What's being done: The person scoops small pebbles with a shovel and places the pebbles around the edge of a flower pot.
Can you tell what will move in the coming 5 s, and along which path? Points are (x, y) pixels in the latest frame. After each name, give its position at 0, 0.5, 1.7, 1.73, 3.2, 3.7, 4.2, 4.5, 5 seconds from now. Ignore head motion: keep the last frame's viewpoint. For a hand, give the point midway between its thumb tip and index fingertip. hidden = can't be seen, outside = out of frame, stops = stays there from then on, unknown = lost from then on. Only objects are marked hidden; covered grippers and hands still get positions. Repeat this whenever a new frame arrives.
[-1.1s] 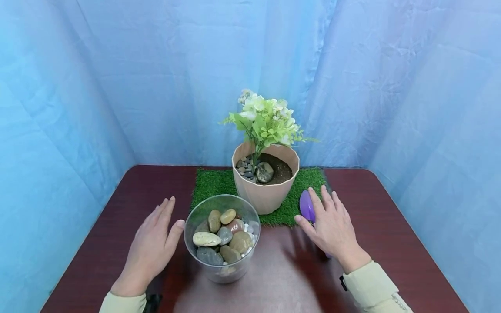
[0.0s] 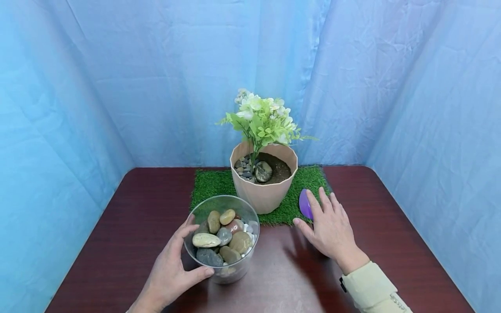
clear plastic container of pebbles: (222, 239) (223, 239) (239, 237) (239, 238) (256, 233) (260, 233) stops
left hand: (209, 245) (209, 250) (222, 237) (223, 237) (243, 235) (247, 236) stops

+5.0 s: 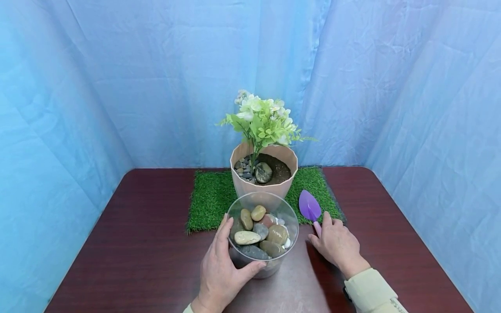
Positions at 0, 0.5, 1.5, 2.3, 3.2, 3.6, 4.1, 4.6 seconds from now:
small purple shovel: (313, 215) (313, 215) (314, 215) (315, 208) (330, 197) (321, 200) (308, 207) (300, 215)
right hand: (320, 224) (320, 229) (323, 234) (328, 226) (345, 214) (341, 216) (328, 219) (322, 224)

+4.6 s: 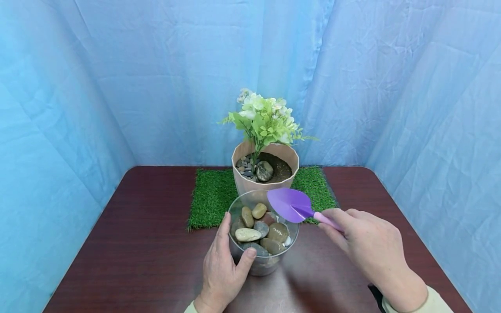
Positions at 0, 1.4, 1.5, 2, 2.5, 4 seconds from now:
small purple shovel: (301, 210) (286, 223) (285, 224) (282, 226) (279, 227) (270, 225)
right hand: (323, 221) (303, 223) (302, 222) (299, 226) (294, 227) (286, 225)

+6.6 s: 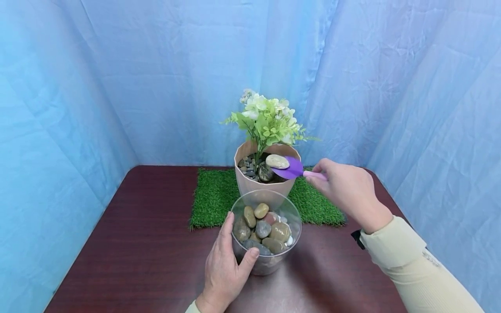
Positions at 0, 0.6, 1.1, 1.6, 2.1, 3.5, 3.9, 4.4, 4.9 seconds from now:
small purple shovel: (296, 170) (293, 164) (288, 162) (282, 161) (279, 161) (283, 159) (289, 160) stops
cream oval pebble: (277, 162) (277, 157) (272, 155) (269, 155) stops
right hand: (311, 176) (306, 169) (300, 166) (296, 165) (290, 164) (294, 158) (300, 161) (300, 163) (305, 165)

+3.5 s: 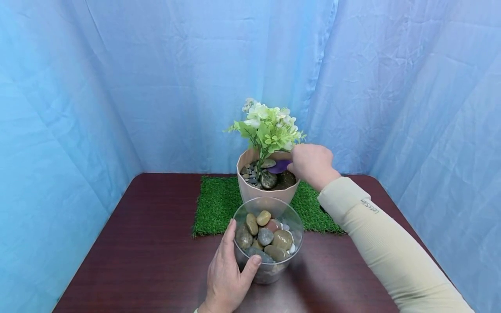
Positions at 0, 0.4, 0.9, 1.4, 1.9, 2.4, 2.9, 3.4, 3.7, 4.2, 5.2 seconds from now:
small purple shovel: (285, 166) (290, 167) (291, 169) (292, 170) (292, 171) (297, 171) (293, 172) (286, 171) (282, 170) (296, 168) (291, 168)
right hand: (295, 165) (301, 168) (302, 170) (307, 172) (308, 174) (310, 175) (307, 175) (300, 174) (297, 173) (308, 172) (308, 168)

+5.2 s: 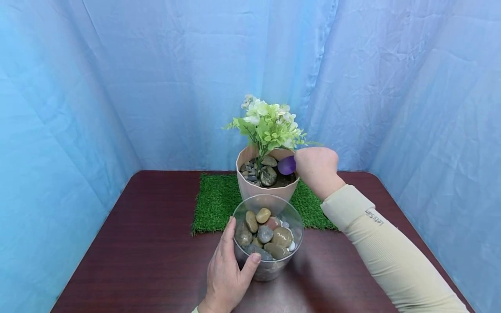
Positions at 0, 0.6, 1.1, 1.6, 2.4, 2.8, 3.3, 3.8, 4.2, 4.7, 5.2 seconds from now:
small purple shovel: (291, 165) (298, 163) (305, 174) (298, 197) (278, 220) (273, 221) (268, 220) (263, 215) (264, 219) (266, 224) (274, 224)
right hand: (307, 166) (313, 168) (325, 182) (319, 206) (304, 220) (297, 222) (288, 223) (282, 218) (276, 225) (282, 217) (292, 222)

